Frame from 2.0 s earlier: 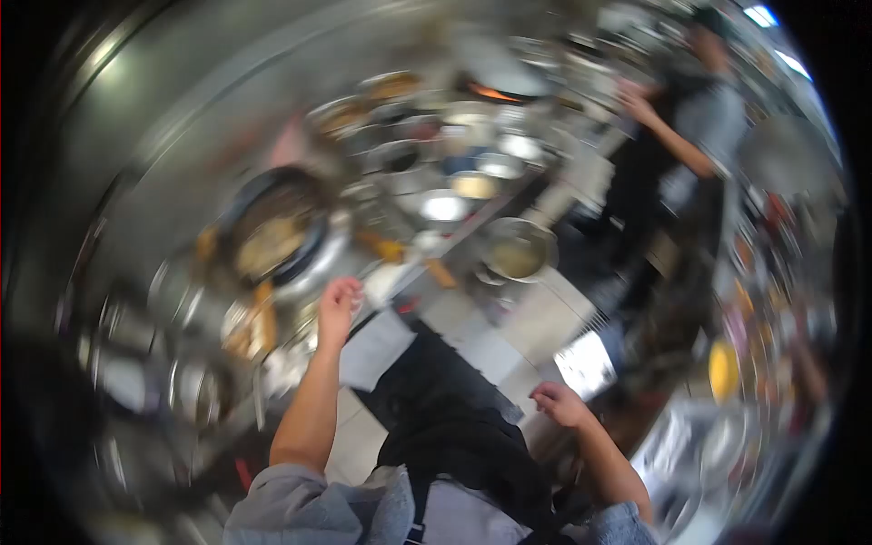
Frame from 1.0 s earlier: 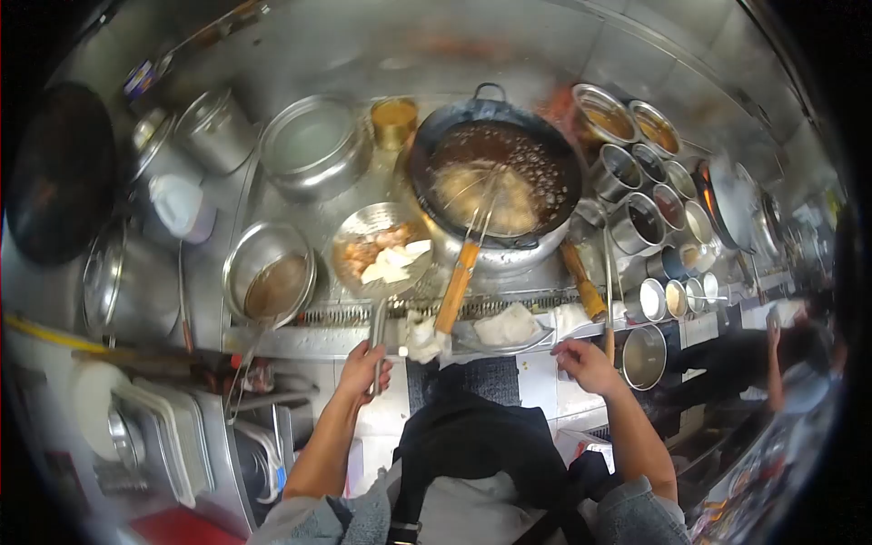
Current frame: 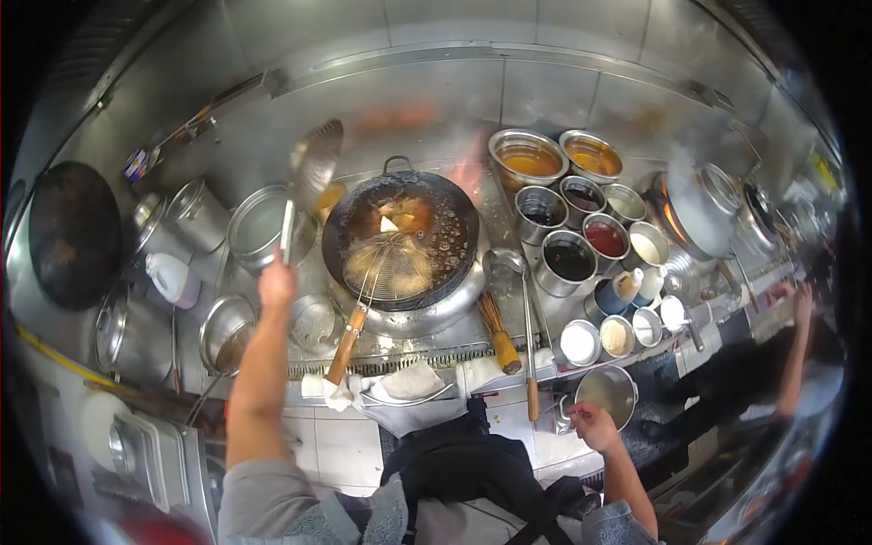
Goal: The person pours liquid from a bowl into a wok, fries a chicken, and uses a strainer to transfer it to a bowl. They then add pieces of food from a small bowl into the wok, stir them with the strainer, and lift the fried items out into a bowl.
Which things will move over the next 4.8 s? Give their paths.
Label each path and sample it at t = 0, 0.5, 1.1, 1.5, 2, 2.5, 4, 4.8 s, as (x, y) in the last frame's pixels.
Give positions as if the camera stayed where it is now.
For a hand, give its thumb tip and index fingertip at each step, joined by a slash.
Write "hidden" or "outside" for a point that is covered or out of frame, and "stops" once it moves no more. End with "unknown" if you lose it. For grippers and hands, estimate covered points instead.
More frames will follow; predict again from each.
perforated steel skimmer: (315, 163) (297, 328) (312, 319) (312, 319) (312, 319) (312, 319) (312, 319) (306, 326)
wire basket strainer with wooden handle: (387, 270) (387, 270) (387, 270) (387, 270) (379, 269) (364, 270) (205, 322) (227, 335)
flat fine-mesh strainer: (234, 346) (234, 346) (229, 341) (211, 270) (423, 201) (431, 214) (417, 224) (417, 214)
fried chicken pieces: (390, 267) (390, 267) (390, 267) (390, 267) (383, 267) (366, 273) (279, 347) (278, 347)
left hand: (291, 265)/(275, 247) (305, 405)/(307, 405) (221, 407)/(218, 402) (257, 394)/(253, 387) (329, 365)/(330, 335) (262, 298)/(276, 283) (211, 398)/(219, 395) (301, 407)/(306, 403)
right hand: (573, 415)/(569, 412) (524, 424)/(523, 422) (330, 471)/(329, 462) (275, 442)/(276, 421) (457, 364)/(460, 348) (474, 350)/(480, 337) (426, 366)/(433, 337) (414, 312)/(425, 282)

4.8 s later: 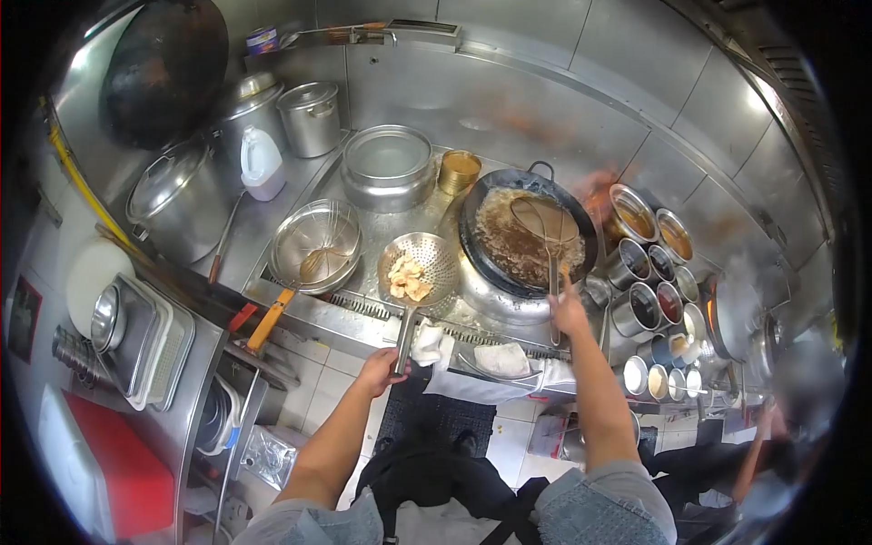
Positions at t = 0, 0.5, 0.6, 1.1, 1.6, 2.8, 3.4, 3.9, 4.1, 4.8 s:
perforated steel skimmer: (417, 271) (425, 243) (423, 241) (417, 234) (403, 275) hidden hidden (415, 268) stops
long steel ladle with wooden grip: (597, 292) (599, 287) (604, 281) (475, 161) (398, 271) outside hidden (671, 432) (629, 346) (591, 311)
fried chicken pieces: (407, 278) (440, 249) (444, 249) (402, 235) (385, 263) outside outside outside outside hidden
left hand: (395, 348)/(395, 346) (434, 349)/(427, 340) (440, 347)/(431, 339) (410, 343)/(405, 334) (383, 346)/(380, 344) (553, 454)/(567, 457) (533, 409)/(549, 412) (487, 416)/(502, 423) (442, 429)/(452, 432) (404, 459)/(407, 455)
right hand: (556, 297)/(571, 277) (595, 391)/(605, 379) (603, 396)/(613, 378) (540, 365)/(560, 316) (443, 370)/(436, 357) outside outside outside/(590, 541) (572, 487)/(606, 468) (583, 358)/(610, 333)

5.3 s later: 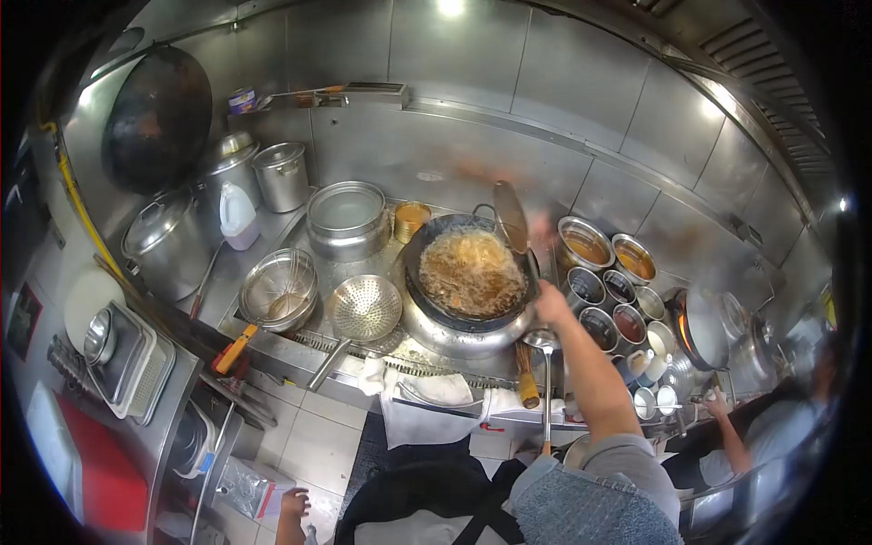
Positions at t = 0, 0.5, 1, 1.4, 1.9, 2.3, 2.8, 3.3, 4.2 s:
flat fine-mesh strainer: (510, 217) (481, 275) (469, 261) (488, 260) (510, 223) (520, 268) (485, 291) (468, 266) (404, 179)
left hand: (306, 492)/(309, 486) (270, 461)/(274, 459) (301, 450)/(306, 447) (305, 468)/(310, 466) (312, 452)/(316, 446) (306, 463)/(312, 465) (299, 459)/(305, 452) (291, 472)/(297, 469) (288, 514)/(296, 513)
right hand: (539, 298)/(537, 280) (539, 329)/(533, 318) (492, 312)/(488, 306) (502, 327)/(502, 315) (530, 309)/(527, 283) (532, 348)/(538, 325) (506, 342)/(505, 335) (509, 335)/(505, 327) (399, 244)/(402, 223)

